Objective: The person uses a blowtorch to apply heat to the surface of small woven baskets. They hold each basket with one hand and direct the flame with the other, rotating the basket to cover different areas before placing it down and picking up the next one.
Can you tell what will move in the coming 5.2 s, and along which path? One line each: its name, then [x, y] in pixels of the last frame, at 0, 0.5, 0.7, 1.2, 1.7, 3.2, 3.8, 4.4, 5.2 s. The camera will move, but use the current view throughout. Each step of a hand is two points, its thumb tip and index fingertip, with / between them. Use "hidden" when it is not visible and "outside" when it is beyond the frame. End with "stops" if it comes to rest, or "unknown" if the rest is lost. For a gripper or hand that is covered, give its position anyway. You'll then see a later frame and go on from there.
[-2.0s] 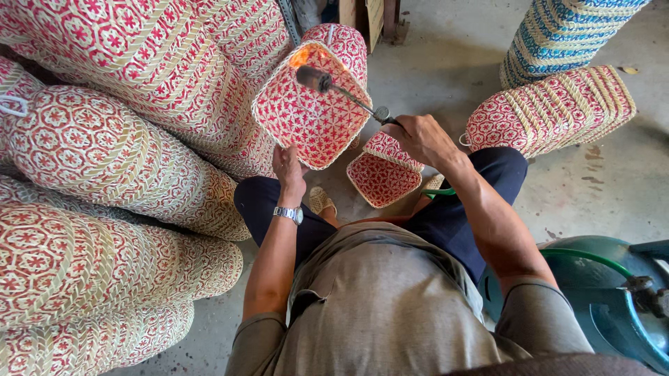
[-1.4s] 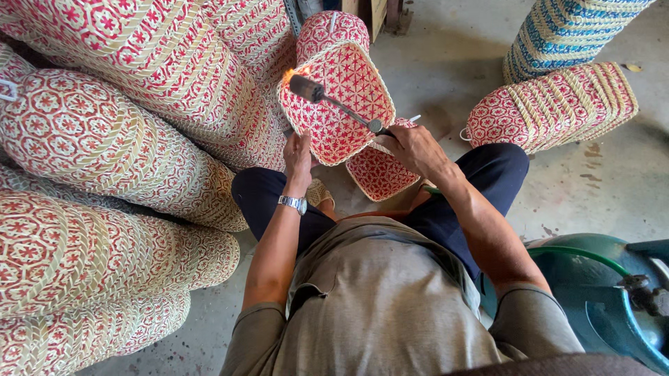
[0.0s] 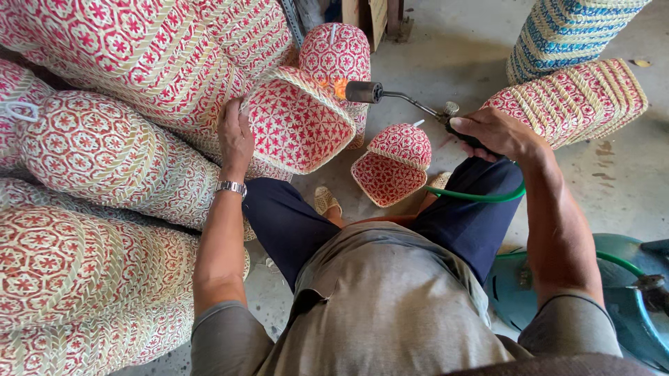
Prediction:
gas blowtorch with green hose: [423, 107] [426, 110] [432, 107] [423, 114] [400, 114] [390, 122] [392, 119] [406, 121] [402, 89]
red patterned woven basket: [297, 120] [300, 123] [310, 120] [308, 108] [316, 123] [263, 105] [262, 99] [264, 105] [294, 113]
left hand: [244, 110]/[243, 97] [265, 85]/[279, 68] [270, 86]/[284, 68] [298, 93]/[281, 69] [288, 119]/[292, 105] [219, 127]/[223, 112] [215, 129]/[230, 115] [207, 104]/[213, 98] [246, 110]/[256, 118]
right hand: [453, 120]/[464, 147] [458, 127]/[466, 154] [464, 125]/[465, 148] [457, 133]/[470, 157] [436, 128]/[448, 150] [429, 139]/[446, 159] [429, 145]/[444, 163] [447, 139]/[465, 163] [438, 107]/[452, 134]

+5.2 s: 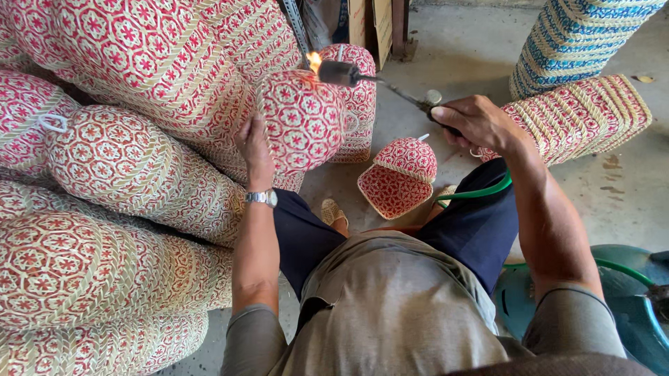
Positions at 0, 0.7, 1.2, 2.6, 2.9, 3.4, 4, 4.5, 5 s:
gas blowtorch with green hose: [402, 95] [475, 57] [488, 46] [466, 53] [460, 54] [459, 57] [444, 62] [375, 84] [374, 77]
red patterned woven basket: [299, 120] [297, 88] [318, 54] [332, 56] [334, 58] [331, 67] [328, 58] stops
red patterned woven basket: [407, 159] [407, 159] [407, 159] [407, 159] [407, 159] [407, 159] [407, 159] [408, 146] [396, 114]
left hand: [253, 118]/[263, 126] [256, 111]/[264, 100] [289, 90]/[299, 91] [323, 42]/[316, 39] [337, 66]/[310, 25] [332, 77]/[310, 33] [330, 61]/[304, 36] [331, 74]/[297, 54] [328, 73]/[294, 53]
right hand: [437, 112]/[452, 138] [484, 76]/[479, 102] [492, 65]/[480, 90] [469, 70]/[463, 90] [464, 70]/[459, 90] [462, 72]/[458, 92] [425, 87]/[432, 89] [363, 103]/[366, 104] [361, 103]/[365, 104]

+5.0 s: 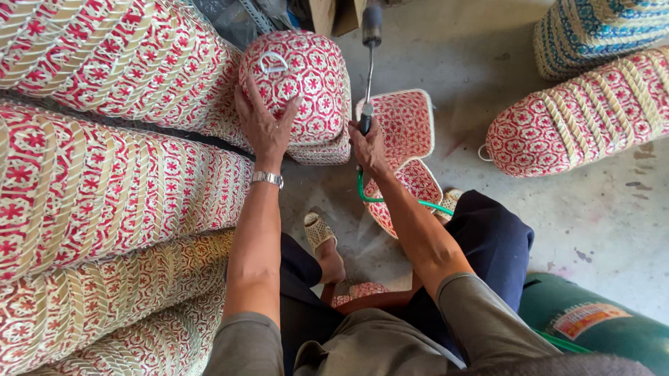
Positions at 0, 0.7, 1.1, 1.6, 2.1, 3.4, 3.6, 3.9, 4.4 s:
gas blowtorch with green hose: [369, 86] [461, 108] [445, 94] [465, 86] [468, 89] [488, 148] [499, 170] [402, 263] [413, 293]
red patterned woven basket: [403, 196] [403, 196] [403, 196] [366, 197] [378, 201] [351, 252] [286, 256] [205, 293] [165, 294]
red patterned woven basket: [399, 125] [407, 138] stops
left hand: [300, 97]/[245, 72] [309, 94]/[250, 71] [303, 85]/[255, 60] [401, 218]/[382, 191] [371, 173]/[371, 177] [313, 243]/[322, 244] [234, 248]/[243, 257] [135, 265]/[144, 271] [85, 282]/[104, 245]
right hand: [350, 125]/[356, 123] [441, 152]/[449, 150] [431, 135]/[445, 133] [444, 128]/[458, 129] [449, 131]/[462, 133] [497, 190]/[502, 211] [522, 218]/[535, 237] [471, 315]/[501, 320] [474, 348]/[503, 338]

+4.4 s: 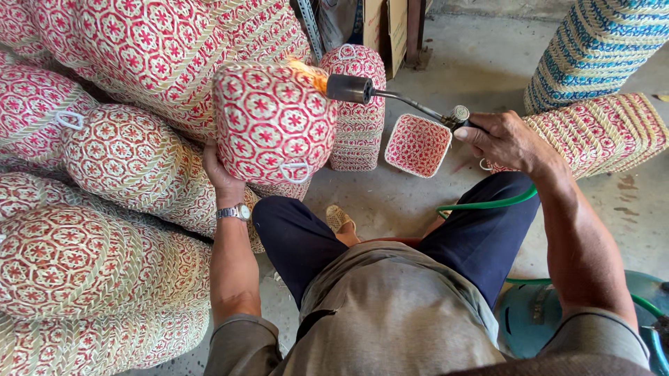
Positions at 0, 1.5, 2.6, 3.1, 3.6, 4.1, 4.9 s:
gas blowtorch with green hose: [420, 107] [423, 115] [425, 114] [400, 99] [411, 105] [394, 140] [420, 111]
red patterned woven basket: [275, 121] [280, 93] [297, 106] [315, 108] [295, 97] [292, 101] [312, 108]
left hand: [208, 139]/[221, 125] [218, 125]/[226, 112] [244, 120]/[253, 127] [284, 130]/[290, 131] [279, 125]/[283, 113] [263, 126]/[270, 118] [305, 136]/[306, 122]
right hand: [455, 130]/[472, 140] [453, 145]/[465, 153] [450, 138]/[468, 150] [429, 126]/[444, 127] [436, 133]/[447, 130] [430, 161]/[439, 160] [456, 136]/[475, 153]

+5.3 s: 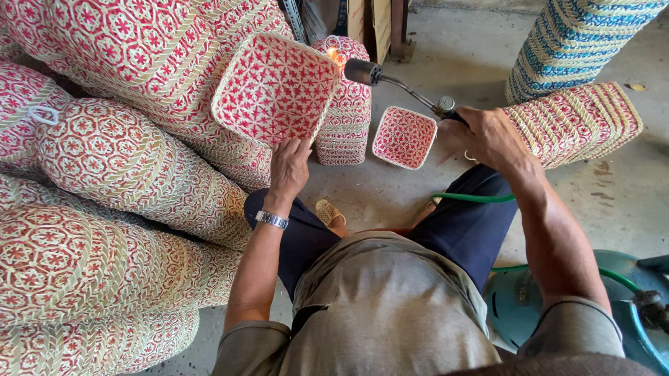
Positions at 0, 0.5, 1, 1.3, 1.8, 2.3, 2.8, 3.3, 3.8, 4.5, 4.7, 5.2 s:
gas blowtorch with green hose: [416, 94] [400, 71] [428, 71] [430, 77] [413, 83] [395, 90] [346, 153] [361, 140] [372, 131] [379, 129] [371, 119] [408, 83]
red patterned woven basket: [276, 92] [309, 96] [335, 100] [354, 114] [386, 160] [374, 170] [341, 128] [299, 109] [279, 113] [284, 120] [286, 123] [292, 127]
left hand: [309, 150]/[308, 140] [318, 165]/[328, 153] [357, 168]/[363, 148] [384, 174]/[390, 155] [350, 140]/[332, 110] [330, 159]/[327, 157] [313, 164]/[313, 157] [297, 161]/[287, 151] [295, 161]/[279, 156] [302, 164]/[291, 156] [311, 163]/[303, 157] [312, 167]/[307, 160]
right hand: [446, 126]/[459, 129] [422, 99]/[433, 97] [405, 111]/[421, 124] [404, 118]/[417, 122] [414, 129]/[426, 121] [405, 128]/[423, 125] [374, 174]/[377, 162] [387, 168]/[400, 159] [396, 163]/[412, 160] [405, 158]/[418, 156] [394, 150]/[409, 150] [419, 125]/[433, 133]

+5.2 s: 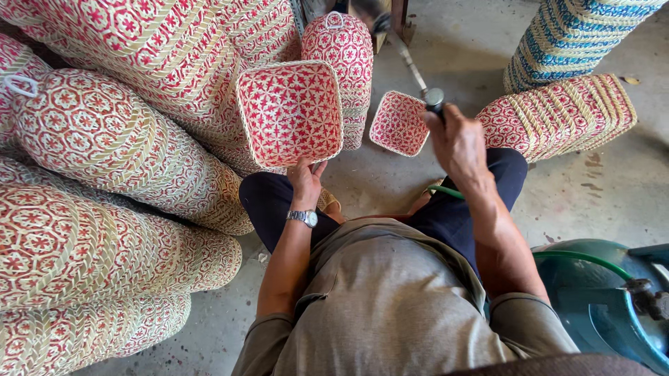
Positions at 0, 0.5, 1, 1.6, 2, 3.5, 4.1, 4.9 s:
gas blowtorch with green hose: [415, 71] [373, 115] [368, 104] [382, 110] [396, 113] [417, 75] [407, 86] [397, 119]
red patterned woven basket: [290, 114] [299, 107] [331, 100] [329, 114] [303, 130] [352, 116] [341, 127] [315, 145]
left hand: [309, 156]/[304, 149] [308, 153]/[301, 148] [307, 143]/[300, 134] [289, 127]/[292, 135] [256, 114]/[252, 109] [316, 151]/[296, 127] [309, 159]/[311, 154] [281, 170]/[283, 160]
right hand: [425, 115]/[438, 123] [399, 147]/[411, 145] [391, 141]/[404, 141] [406, 144]/[415, 144] [423, 138]/[438, 159] [408, 119]/[428, 124] [423, 121]/[428, 136] [422, 160]/[429, 161]

